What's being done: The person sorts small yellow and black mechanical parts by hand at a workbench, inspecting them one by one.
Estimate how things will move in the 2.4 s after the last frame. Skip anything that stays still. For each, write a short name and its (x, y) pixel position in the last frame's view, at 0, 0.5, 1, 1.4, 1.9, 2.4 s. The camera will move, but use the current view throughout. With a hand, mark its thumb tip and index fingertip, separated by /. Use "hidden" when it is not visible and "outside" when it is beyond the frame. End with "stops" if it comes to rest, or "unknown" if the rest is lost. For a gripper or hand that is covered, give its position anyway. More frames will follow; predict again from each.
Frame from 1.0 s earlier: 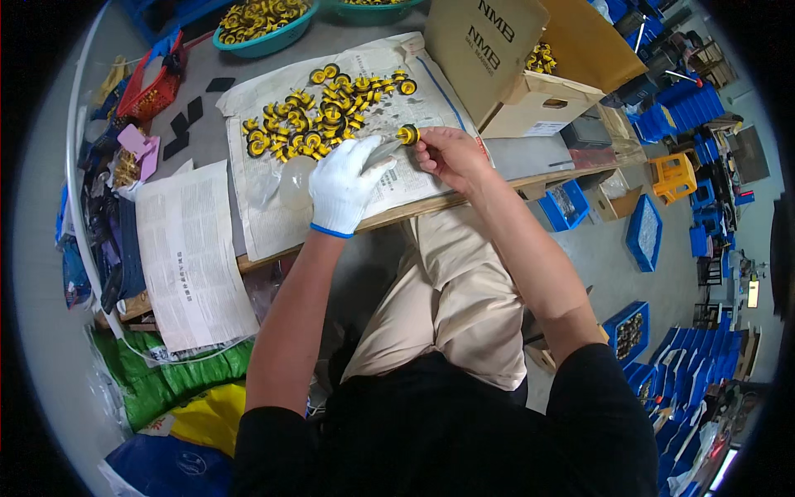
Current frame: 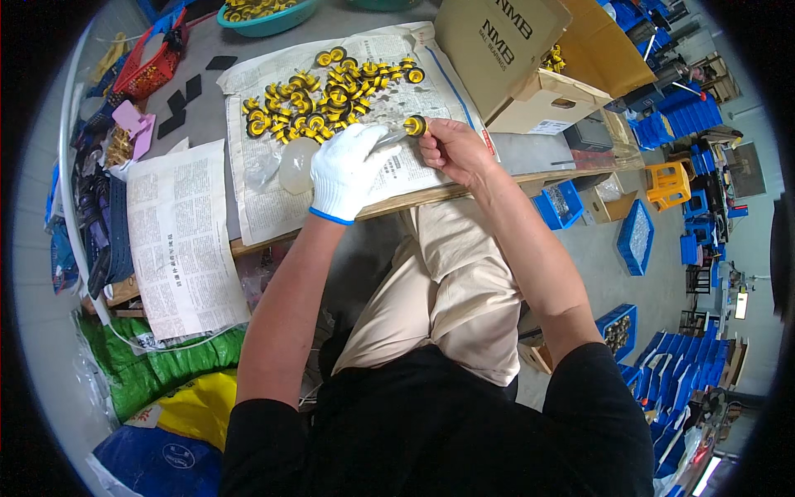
yellow and black wheel part: (414, 125) (418, 134) (424, 122) (402, 117) (391, 129) hidden
left hand: (392, 153)/(382, 134) (383, 140)/(367, 119) (381, 145)/(368, 124) (383, 145)/(368, 125) (375, 136)/(361, 117) (376, 139)/(361, 119)
right hand: (424, 118)/(422, 133) (427, 122)/(429, 139) (441, 125)/(442, 123) (434, 130)/(430, 115) (408, 140)/(409, 133) (394, 130)/(396, 124)

